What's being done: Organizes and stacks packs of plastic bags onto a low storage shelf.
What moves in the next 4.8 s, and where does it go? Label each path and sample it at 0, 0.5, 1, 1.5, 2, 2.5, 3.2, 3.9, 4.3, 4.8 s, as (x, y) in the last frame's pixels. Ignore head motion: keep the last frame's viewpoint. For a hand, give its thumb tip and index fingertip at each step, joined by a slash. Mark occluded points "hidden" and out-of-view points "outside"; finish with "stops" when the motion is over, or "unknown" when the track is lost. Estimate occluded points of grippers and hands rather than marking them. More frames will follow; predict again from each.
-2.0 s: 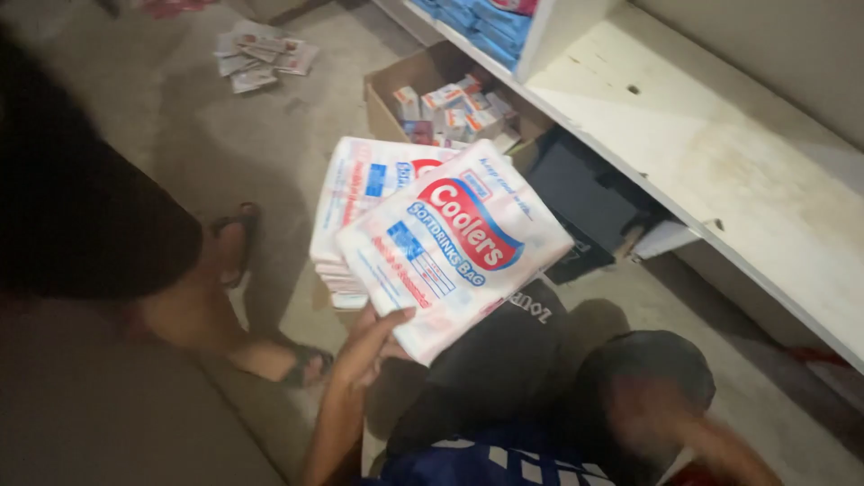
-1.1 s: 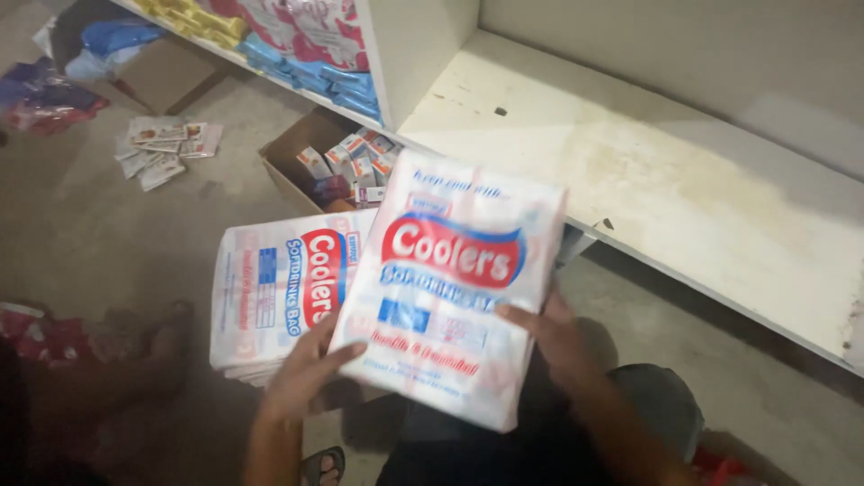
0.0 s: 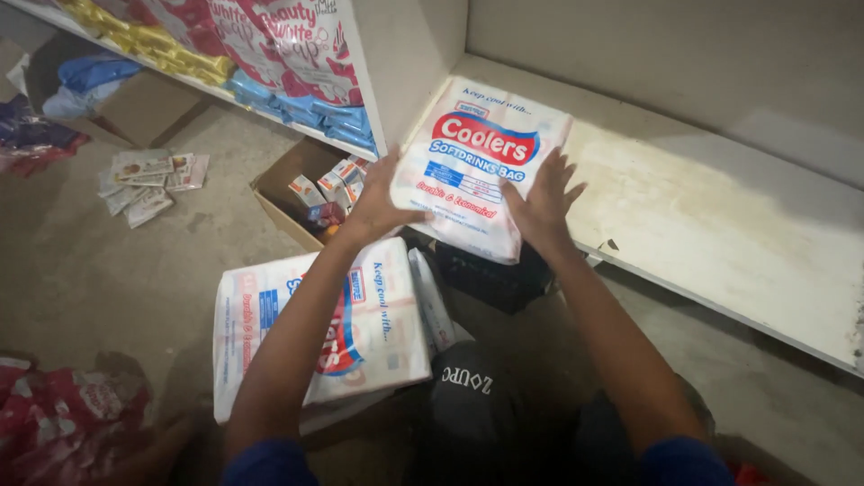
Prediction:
white Coolers plastic bag pack: (478, 165) (477, 163) (476, 139) (485, 122) (489, 116) (488, 113) (489, 109) stops
left hand: (430, 215)/(394, 156) (431, 236)/(433, 172) (432, 203)/(435, 157) (442, 184)/(442, 138) (445, 174)/(445, 128) (443, 170)/(438, 132) (437, 174)/(442, 137) (435, 168)/(438, 135) (447, 177)/(439, 136) (449, 172)/(440, 134)
right hand: (504, 188)/(566, 154) (473, 263)/(518, 180) (470, 233)/(516, 155) (476, 212)/(524, 135) (478, 201)/(527, 126) (478, 199)/(525, 123) (484, 202)/(515, 128) (489, 198)/(512, 133) stops

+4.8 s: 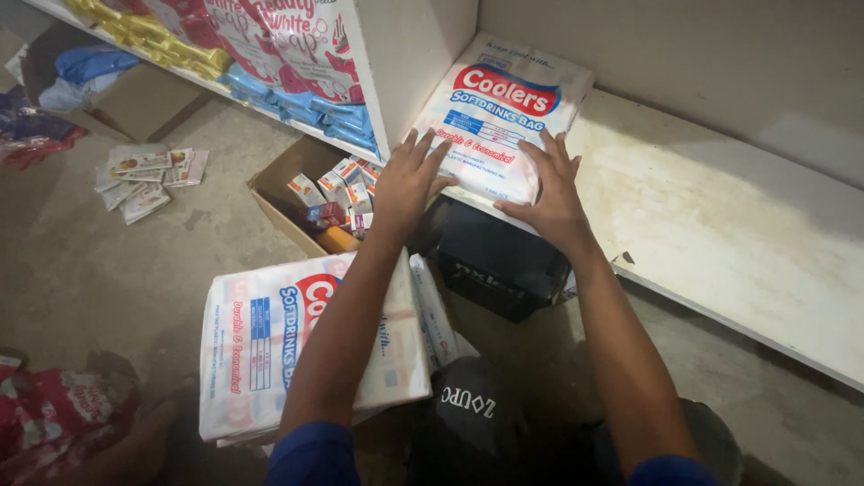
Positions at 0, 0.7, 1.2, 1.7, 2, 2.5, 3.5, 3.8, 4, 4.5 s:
left hand: (455, 182)/(447, 142) (454, 183)/(440, 140) (452, 183)/(439, 139) (453, 182)/(440, 139) (453, 183)/(440, 140) (454, 183)/(440, 139) (455, 182)/(441, 138) (454, 181)/(441, 138) (453, 180)/(440, 137) (353, 277)/(336, 248)
right hand: (496, 210)/(522, 143) (494, 210)/(522, 145) (493, 211)/(522, 144) (494, 209)/(523, 143) (493, 210)/(523, 144) (494, 209)/(523, 144) (494, 208)/(524, 142) (494, 207)/(523, 141) (493, 209)/(523, 142) (430, 274)/(436, 246)

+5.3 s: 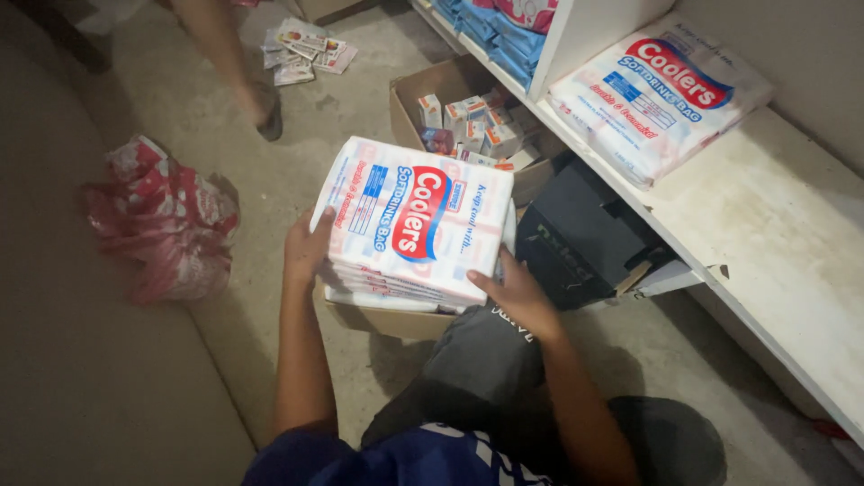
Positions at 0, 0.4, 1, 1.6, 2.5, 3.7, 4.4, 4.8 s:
white Coolers plastic bag pack: (413, 219) (418, 217) (449, 224) (467, 250) (661, 124) (676, 79) (680, 54) (694, 41)
left hand: (326, 210)/(330, 210) (331, 220)/(334, 218) (356, 265)/(352, 267) (387, 306)/(400, 291) (527, 110)/(553, 92) (561, 111)/(585, 91) (574, 114)/(546, 95) (584, 118)/(568, 84)
right hand: (470, 276)/(484, 251) (484, 269)/(489, 238) (552, 273)/(519, 229) (478, 294)/(489, 243) (722, 182)/(709, 146) (615, 195)/(724, 125) (636, 159)/(740, 111) (643, 152)/(737, 110)

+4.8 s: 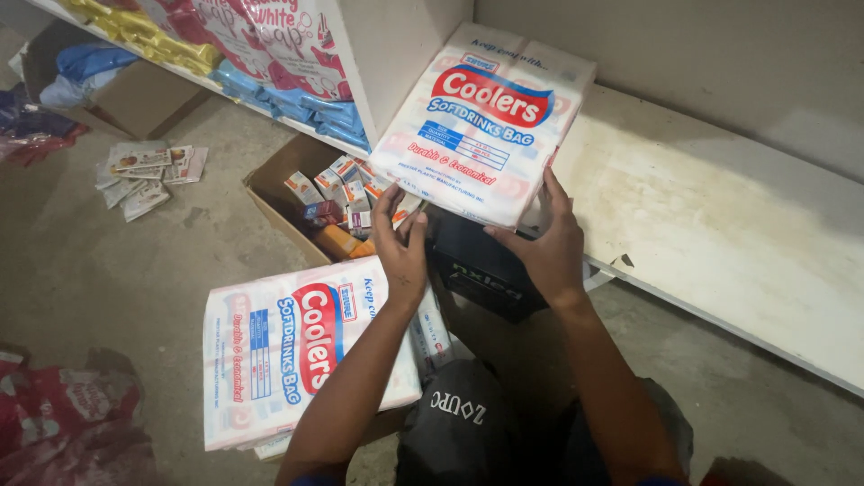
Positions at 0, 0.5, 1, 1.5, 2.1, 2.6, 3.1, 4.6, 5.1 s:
white Coolers plastic bag pack: (482, 120) (486, 114) (491, 113) stops
left hand: (420, 216)/(392, 187) (439, 230)/(407, 182) (452, 236)/(417, 180) (458, 234)/(421, 176) (466, 229)/(426, 176) (463, 239)/(424, 178) (456, 237)/(430, 181) (461, 238)/(431, 179) (455, 235)/(432, 181)
right hand: (487, 233)/(549, 166) (492, 225)/(550, 164) (493, 221)/(552, 166) (496, 219)/(553, 167) (497, 215)/(549, 162) (502, 220)/(559, 162) (523, 220)/(542, 201) (517, 208)/(529, 220) (522, 223)/(534, 234)

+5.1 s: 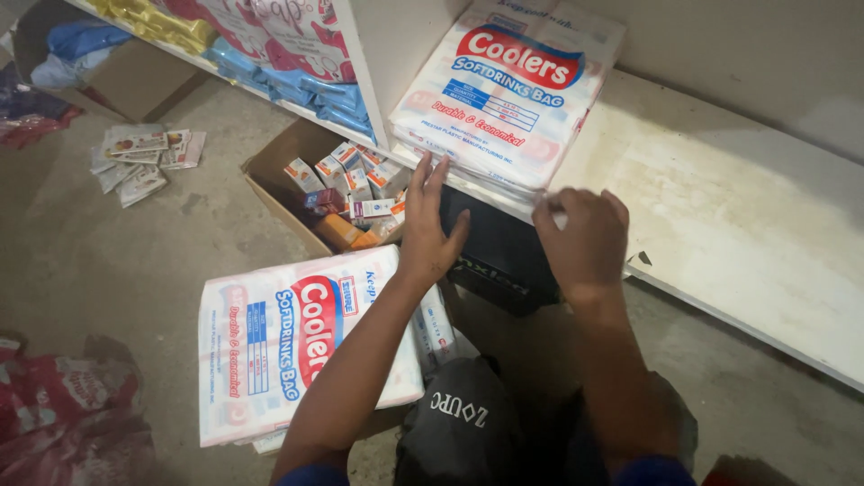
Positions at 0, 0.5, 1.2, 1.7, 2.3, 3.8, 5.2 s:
white Coolers plastic bag pack: (309, 343) (309, 343) (309, 343) (309, 343) (309, 343) (309, 343) (291, 355)
left hand: (465, 214)/(443, 156) (465, 216)/(444, 158) (466, 216)/(445, 158) (469, 214)/(449, 156) (404, 152)/(408, 173) (153, 433)/(117, 426) (236, 428)/(204, 442)
right hand: (537, 203)/(549, 214) (490, 242)/(500, 244) (468, 235)/(475, 230) (454, 254)/(460, 237) (462, 250)/(462, 243) (401, 319)/(394, 285) (396, 333)/(397, 316)

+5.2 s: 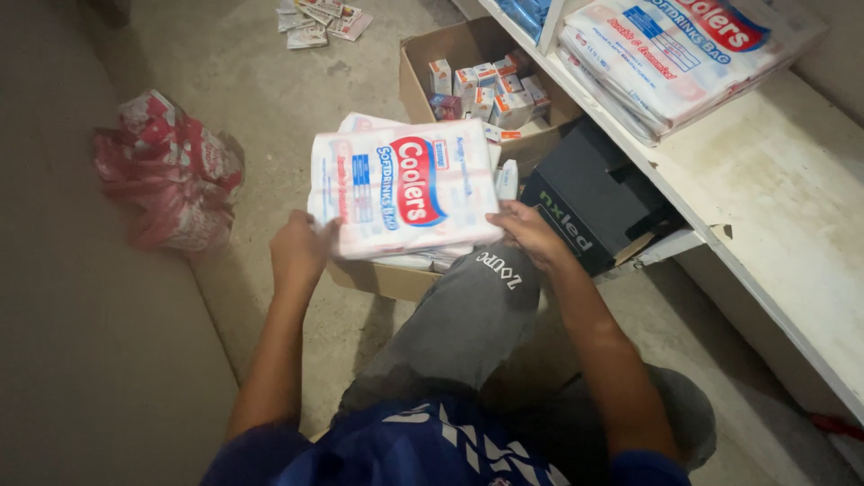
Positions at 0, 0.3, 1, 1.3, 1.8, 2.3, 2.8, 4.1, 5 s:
white Coolers plastic bag pack: (404, 185) (426, 191) (438, 177) (440, 175) (433, 187) (443, 184) (722, 51) outside outside
left hand: (340, 219)/(312, 221) (373, 243)/(346, 244) (373, 229)/(378, 248) (344, 168)/(329, 171) (351, 195)/(348, 212) (365, 212)/(356, 195) (540, 45)/outside (587, 26)/(539, 35) (626, 30)/(571, 30)
right hand: (490, 213)/(491, 207) (509, 205)/(526, 186) (521, 200)/(521, 188) (509, 203)/(496, 207) (504, 207)/(495, 195) (503, 218)/(509, 186) (721, 205)/(777, 116) (683, 76)/(739, 50) (649, 141)/(750, 71)

